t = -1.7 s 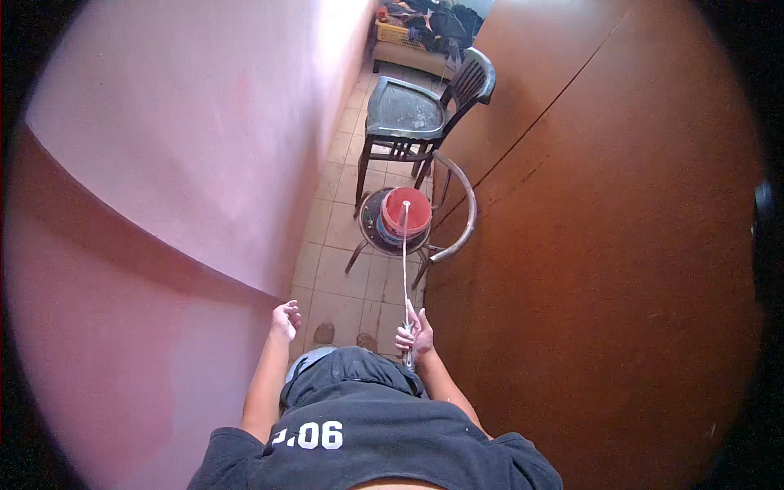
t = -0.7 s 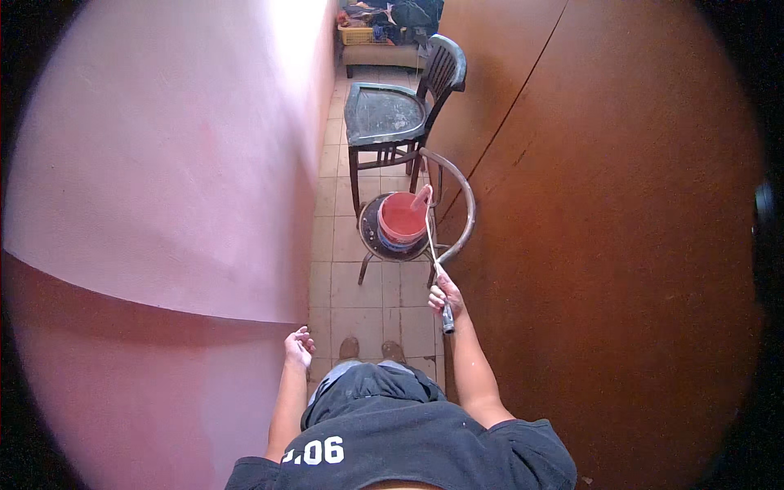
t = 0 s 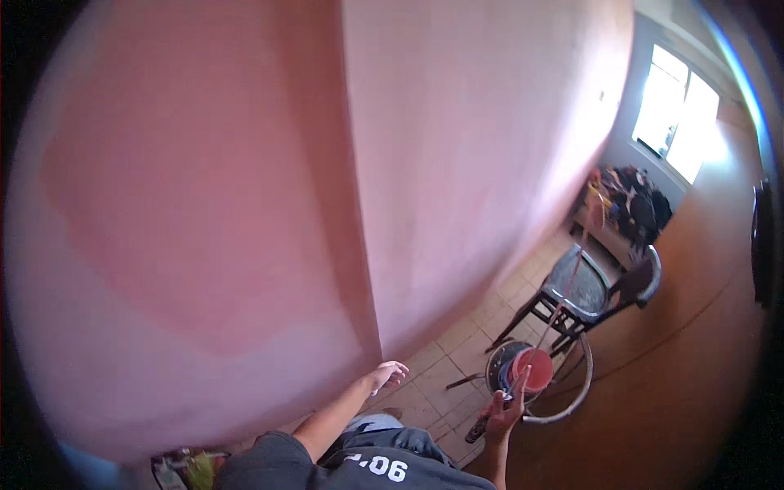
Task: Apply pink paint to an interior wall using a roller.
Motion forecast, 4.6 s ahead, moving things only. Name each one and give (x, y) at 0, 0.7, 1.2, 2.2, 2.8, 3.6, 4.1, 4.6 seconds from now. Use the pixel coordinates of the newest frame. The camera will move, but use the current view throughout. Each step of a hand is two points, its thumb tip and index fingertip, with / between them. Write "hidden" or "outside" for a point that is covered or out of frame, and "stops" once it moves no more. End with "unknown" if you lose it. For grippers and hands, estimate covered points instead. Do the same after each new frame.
long-handled paint roller: (554, 316) (362, 382) (389, 375) (379, 310) (375, 325) (338, 321) (349, 375) (337, 372)
left hand: (400, 368)/(408, 370) (350, 401)/(359, 400) (340, 406)/(347, 404) (345, 383)/(350, 379) (343, 391)/(347, 388) (327, 399)/(330, 395) stops
right hand: (498, 389)/(526, 370) (416, 443)/(421, 444) (413, 432)/(415, 434) (410, 385)/(407, 372) (405, 392)/(403, 379) (382, 397)/(378, 382) (382, 429)/(377, 420) (373, 427)/(368, 416)

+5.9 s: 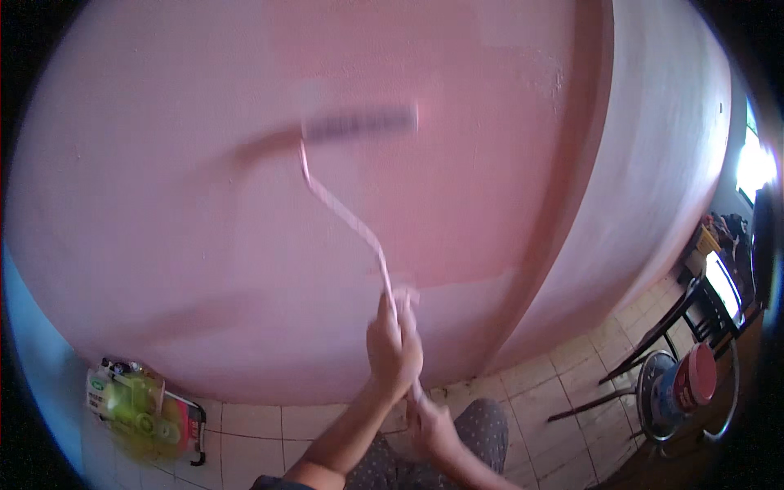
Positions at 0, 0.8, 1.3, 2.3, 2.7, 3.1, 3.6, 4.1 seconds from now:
long-handled paint roller: (377, 249) (359, 343) (413, 391) (396, 367) (388, 366) (402, 412) (407, 411) (437, 398)
left hand: (402, 305)/(409, 303) (384, 368)/(388, 369) (411, 403)/(421, 413) (390, 382)/(415, 376) (381, 378)/(412, 376) (397, 417)/(413, 421) (402, 414)/(417, 420) (440, 406)/(450, 411)
right hand: (410, 413)/(412, 380) (397, 445)/(399, 450) outside outside (439, 489)/outside outside outside outside

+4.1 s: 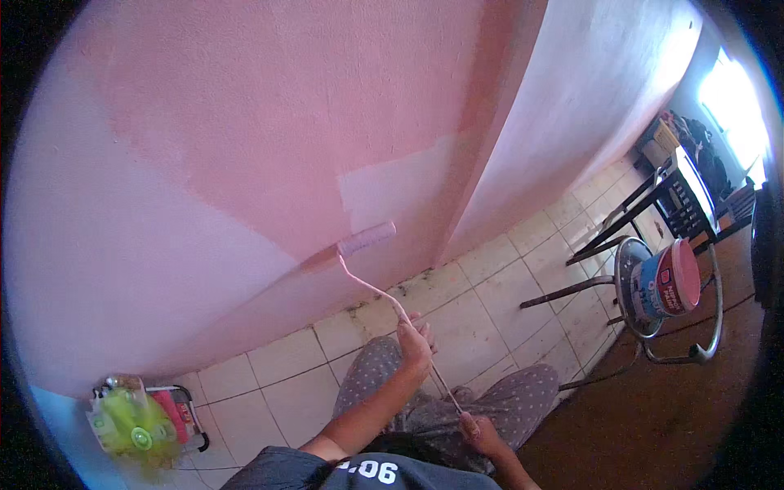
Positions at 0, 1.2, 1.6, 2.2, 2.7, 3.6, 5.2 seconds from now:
long-handled paint roller: (397, 304) (402, 294) (417, 304) (445, 261) (442, 245) (487, 212) (468, 236)
left hand: (401, 314)/(415, 317) (402, 302)/(420, 305) (417, 312)/(428, 315) (453, 271)/(466, 275) (451, 249)/(474, 255) (496, 222)/(513, 231) (471, 243)/(477, 243)
right hand: (463, 414)/(468, 435) (469, 417)/(471, 432) (480, 415)/(480, 427) (506, 382)/(510, 403) (517, 375)/(522, 394) (548, 359)/(548, 386) (521, 365)/(522, 383)

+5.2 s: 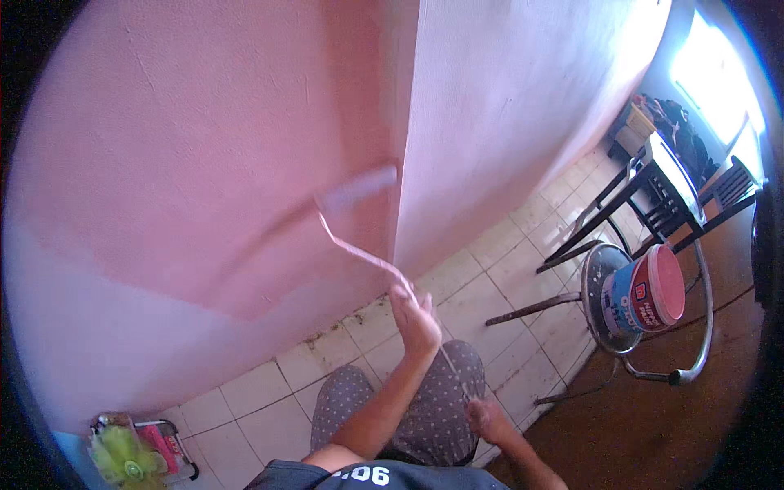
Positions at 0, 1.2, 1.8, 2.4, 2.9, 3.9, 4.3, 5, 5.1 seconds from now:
long-handled paint roller: (397, 273) (344, 246) (196, 301) (211, 297) (92, 186) (280, 367) (301, 375) (250, 377) (230, 367)
left hand: (393, 285)/(407, 280) (345, 276)/(350, 274) (182, 338)/(190, 331) (183, 333)/(162, 341) (96, 258)/(71, 274) (274, 384)/(283, 380) (303, 382)/(313, 380) (251, 391)/(261, 382) (229, 383)/(242, 374)
right hand: (469, 401)/(475, 417) (443, 400)/(449, 411) (302, 415)/(315, 424) (295, 406)/(305, 413) (229, 375)/(250, 391) (360, 481)/(364, 483) (365, 477)/(374, 486) (340, 477)/(350, 476) (328, 471)/(336, 468)

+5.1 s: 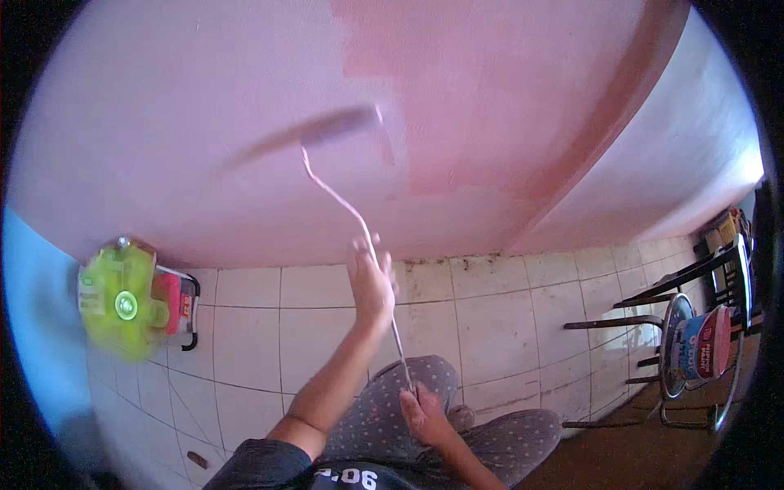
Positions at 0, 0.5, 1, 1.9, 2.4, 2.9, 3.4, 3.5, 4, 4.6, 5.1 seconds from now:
long-handled paint roller: (364, 225) (360, 198) (386, 169) (391, 268) (400, 242) (392, 199) (383, 203) (383, 212) (386, 168) (363, 140) (383, 258)
left hand: (357, 240)/(373, 239) (359, 222)/(363, 223) (373, 200)/(378, 198) (395, 289)/(394, 289) (395, 256)/(397, 260) (417, 250)/(414, 255) (396, 257)/(395, 261) (396, 255)/(391, 259) (401, 214)/(392, 209) (386, 194)/(382, 200) (391, 274)/(391, 282)
right hand: (399, 392)/(403, 394) (385, 386)/(386, 402) (395, 384)/(388, 403) (421, 404)/(416, 428) (434, 402)/(426, 417) (420, 397)/(415, 404) (402, 386)/(389, 401) (403, 386)/(392, 403) (405, 363)/(404, 380) (393, 375)/(389, 393) (395, 412)/(391, 421)

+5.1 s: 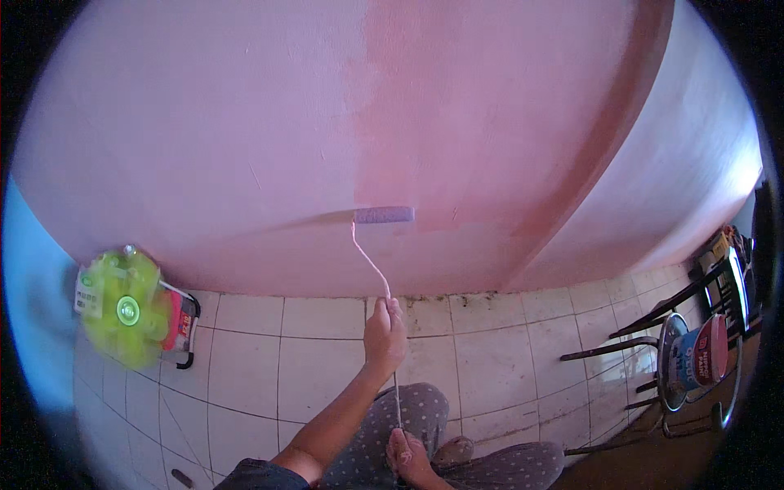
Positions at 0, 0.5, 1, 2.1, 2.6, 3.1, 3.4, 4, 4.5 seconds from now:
long-handled paint roller: (386, 284) (386, 239) (394, 251) (406, 280) (411, 279) (415, 303) (455, 286) (471, 274) (463, 256)
left hand: (393, 299)/(393, 308) (395, 251)/(397, 262) (399, 261)/(402, 267) (414, 285)/(416, 298) (418, 276)/(422, 290) (420, 303)/(420, 310) (460, 290)/(460, 298) (477, 274)/(477, 281) (473, 264)/(470, 263)
right hand: (394, 432)/(389, 442) (398, 416)/(397, 433) (404, 416)/(400, 437) (421, 435)/(421, 449) (424, 425)/(425, 445) (430, 424)/(427, 446) (478, 417)/(466, 442) (483, 404)/(476, 424) (462, 403)/(461, 419)

